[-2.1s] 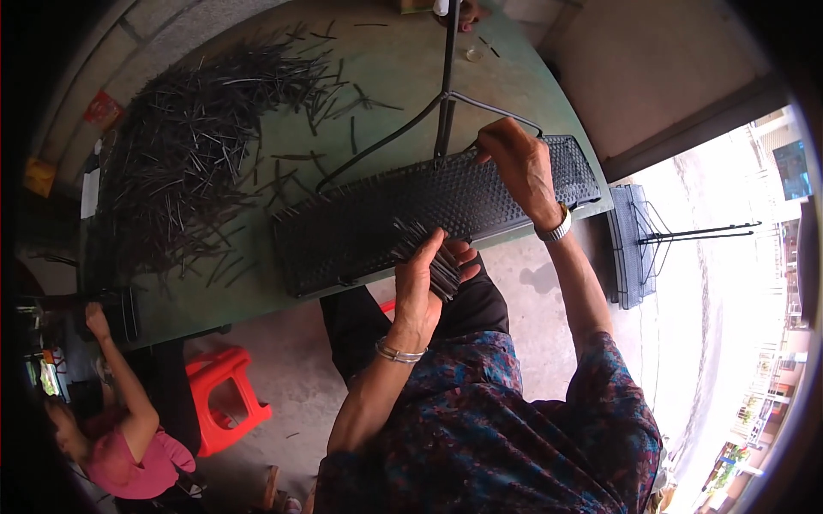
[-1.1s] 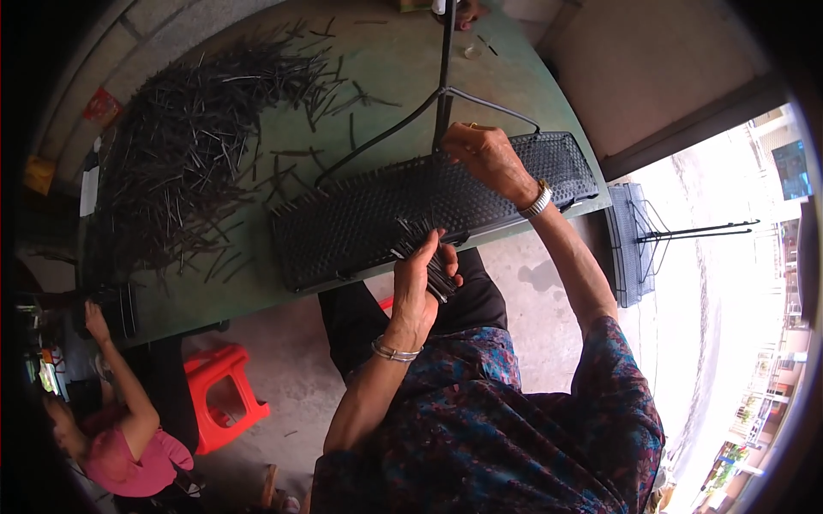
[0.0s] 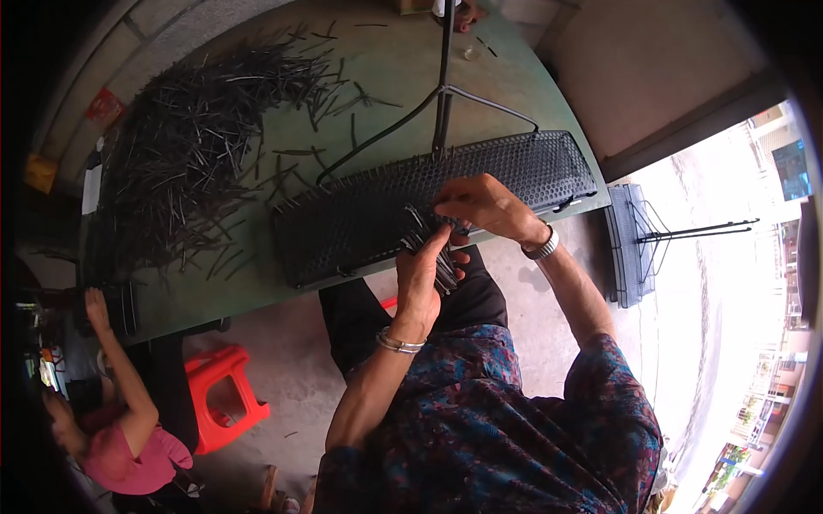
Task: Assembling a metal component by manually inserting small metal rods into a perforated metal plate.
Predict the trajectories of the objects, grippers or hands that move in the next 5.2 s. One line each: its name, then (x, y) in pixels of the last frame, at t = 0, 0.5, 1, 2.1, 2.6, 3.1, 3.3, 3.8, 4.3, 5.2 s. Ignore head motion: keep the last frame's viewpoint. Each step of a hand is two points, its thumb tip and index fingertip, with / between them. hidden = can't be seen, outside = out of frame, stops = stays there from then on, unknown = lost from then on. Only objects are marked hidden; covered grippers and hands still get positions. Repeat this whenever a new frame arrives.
bundle of small metal rods: (432, 249) (436, 253) (435, 253) (436, 244) (440, 241) (444, 239) (449, 240) (445, 243) (442, 242) (447, 236)
left hand: (445, 224)/(450, 224) (435, 224)/(447, 223) (440, 226)/(449, 229) (442, 218)/(452, 220) (453, 213)/(460, 214) (450, 216)/(458, 217) (454, 218)/(465, 215) (450, 220)/(463, 219) (452, 219)/(461, 220) (462, 216)/(465, 216)
right hand: (442, 212)/(441, 206) (493, 127)/(488, 122) (480, 135)/(475, 130) (475, 139)/(472, 134) (455, 203)/(455, 200) (509, 131)/(508, 133) (500, 124)/(502, 123) (488, 128)/(491, 126) (476, 142)/(478, 138) (479, 143)/(480, 138)

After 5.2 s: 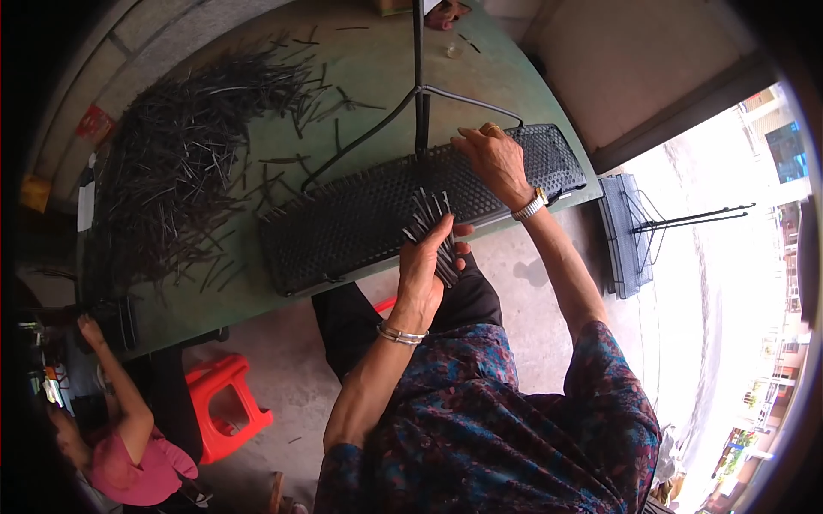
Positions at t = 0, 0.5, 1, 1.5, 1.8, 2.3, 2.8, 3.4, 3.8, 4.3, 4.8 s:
black perforated metal plate with wire frame: (420, 206) (420, 206) (420, 206) (420, 206) (420, 206) (420, 206) (420, 206) (420, 206) (420, 205) (402, 212) (398, 212)
bundle of small metal rods: (433, 236) (434, 238) (444, 229) (448, 226) (451, 223) (462, 232) (459, 232) (451, 238) (445, 244) (422, 264) (452, 258)
left hand: (448, 216)/(451, 216) (452, 213)/(456, 217) (456, 211)/(462, 212) (466, 209)/(469, 208) (468, 203)/(469, 204) (469, 211)/(477, 207) (468, 210)/(476, 209) (457, 213)/(465, 214) (452, 219)/(459, 220) (423, 239)/(434, 238) (468, 236)/(475, 234)
right hand: (463, 140)/(464, 135) (487, 153)/(485, 151) (475, 129)/(477, 128) (465, 189)/(463, 190) (477, 182)/(472, 185) (502, 119)/(501, 118) (490, 132)/(488, 130) (486, 129)/(483, 124) (558, 129)/(560, 133) (542, 155)/(545, 161) (476, 215)/(471, 207)

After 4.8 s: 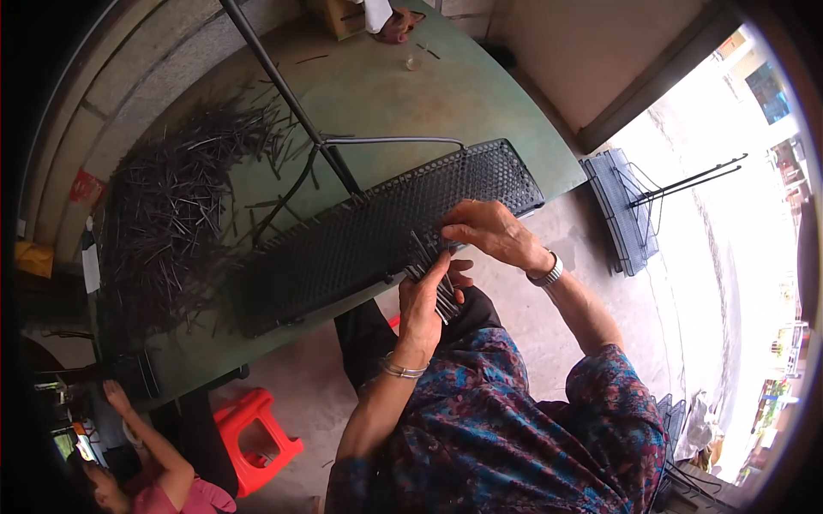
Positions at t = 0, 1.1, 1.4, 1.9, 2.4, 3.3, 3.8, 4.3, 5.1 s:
a few thin metal rods: hidden (452, 215) (431, 157) (428, 159) (426, 160) hidden hidden hidden hidden
a few thin metal rods: hidden hidden hidden hidden hidden hidden hidden (454, 237) (440, 152)
left hand: (444, 253)/(453, 249) (430, 243)/(445, 240) (440, 246)/(456, 245) (441, 254)/(450, 252) (441, 252)/(450, 249) (436, 244)/(445, 239) (431, 240)/(439, 236) (452, 242)/(458, 235) (449, 250)/(459, 252)
right hand: (448, 232)/(444, 223) (464, 185)/(463, 184) (450, 139)/(449, 137) (447, 140)/(443, 137) (446, 143)/(441, 141) (436, 159)/(428, 148) (436, 195)/(437, 187) (448, 216)/(447, 216) (451, 139)/(452, 138)

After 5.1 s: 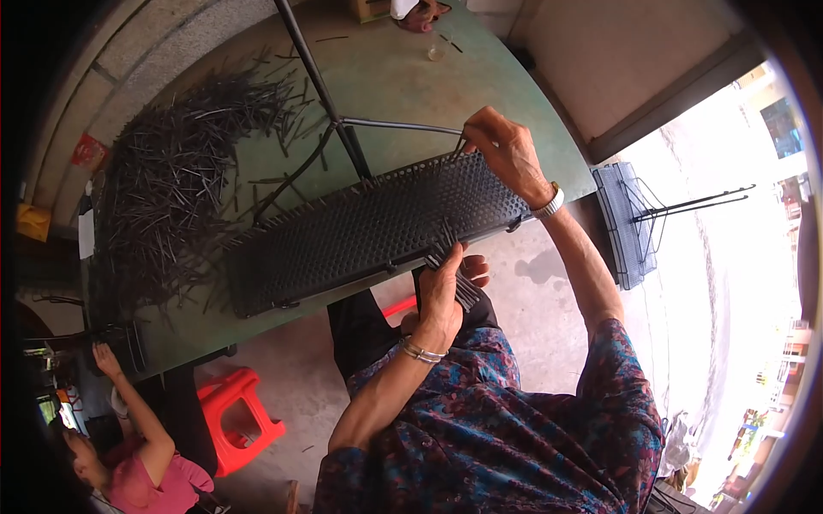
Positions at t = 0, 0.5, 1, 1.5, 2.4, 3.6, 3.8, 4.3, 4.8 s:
bundle of small metal rods: (453, 267) (452, 266) (448, 264) (448, 260) (459, 268) (472, 264) stops
a few thin metal rods: hidden hidden hidden hidden (481, 240) (470, 143) (467, 144) hidden hidden
left hand: (458, 245)/(467, 247) (459, 243)/(470, 245) (454, 239)/(464, 237) (453, 232)/(465, 231) (476, 235)/(487, 233) (479, 238)/(489, 238) (477, 240)/(488, 239) (473, 239)/(483, 239) (473, 239)/(482, 243)
right hand: (472, 132)/(473, 132) (458, 145)/(458, 144) (451, 143)/(452, 144) (462, 151)/(467, 144) (475, 211)/(475, 215) (482, 124)/(482, 126) (476, 128)/(476, 128) (467, 146)/(466, 143) (471, 145)/(469, 139)

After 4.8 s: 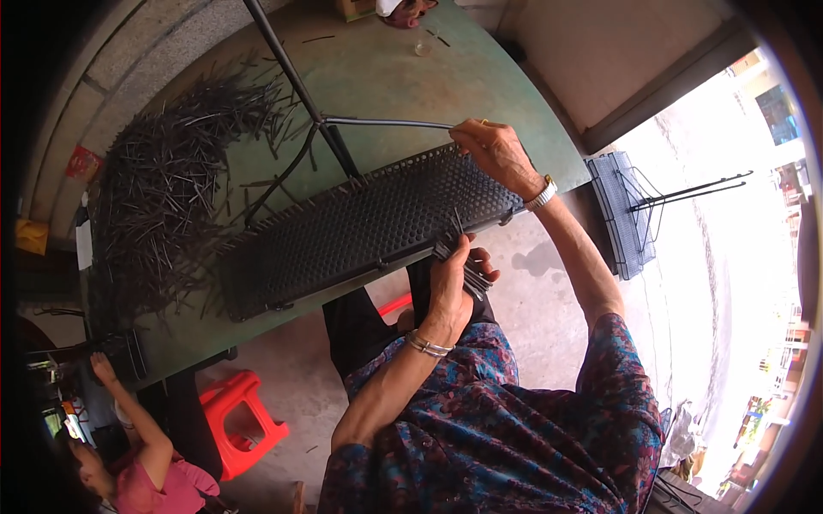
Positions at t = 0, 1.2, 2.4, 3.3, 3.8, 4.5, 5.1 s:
left hand: (464, 235)/(474, 238) (463, 227)/(475, 231) (467, 233)/(476, 235) (463, 226)/(473, 227) (470, 223)/(474, 219) (469, 227)/(480, 227) (469, 229)/(479, 234)
right hand: (458, 139)/(456, 133) (464, 178)/(466, 176) (495, 122)/(493, 122) (483, 132)/(476, 124) (470, 185)/(470, 175) (514, 119)/(509, 114) (495, 133)/(489, 126)

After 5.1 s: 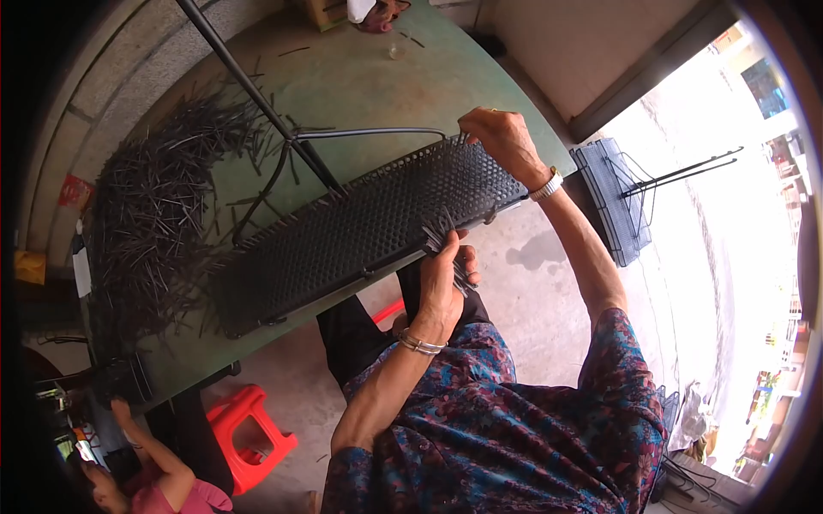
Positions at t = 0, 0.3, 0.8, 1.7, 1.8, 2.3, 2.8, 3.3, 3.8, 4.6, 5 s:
a few thin metal rods: hidden hidden hidden hidden hidden hidden hidden hidden (476, 214) (487, 132) (484, 130)
left hand: (453, 231)/(464, 235) (451, 227)/(462, 232) (451, 221)/(462, 222) (451, 230)/(461, 232) (453, 230)/(463, 232) (454, 228)/(463, 231) (455, 224)/(463, 227) (460, 217)/(466, 217) (476, 226)/(478, 223) (461, 226)/(472, 225) (459, 229)/(469, 227)
right hand: (472, 131)/(465, 124) (467, 127)/(460, 118) (455, 199)/(454, 196) (492, 115)/(491, 113) (493, 114)/(492, 112) (481, 125)/(477, 122) (478, 130)/(474, 123) (469, 206)/(469, 204) (479, 195)/(478, 201) (501, 119)/(504, 119) (496, 118)/(498, 119)

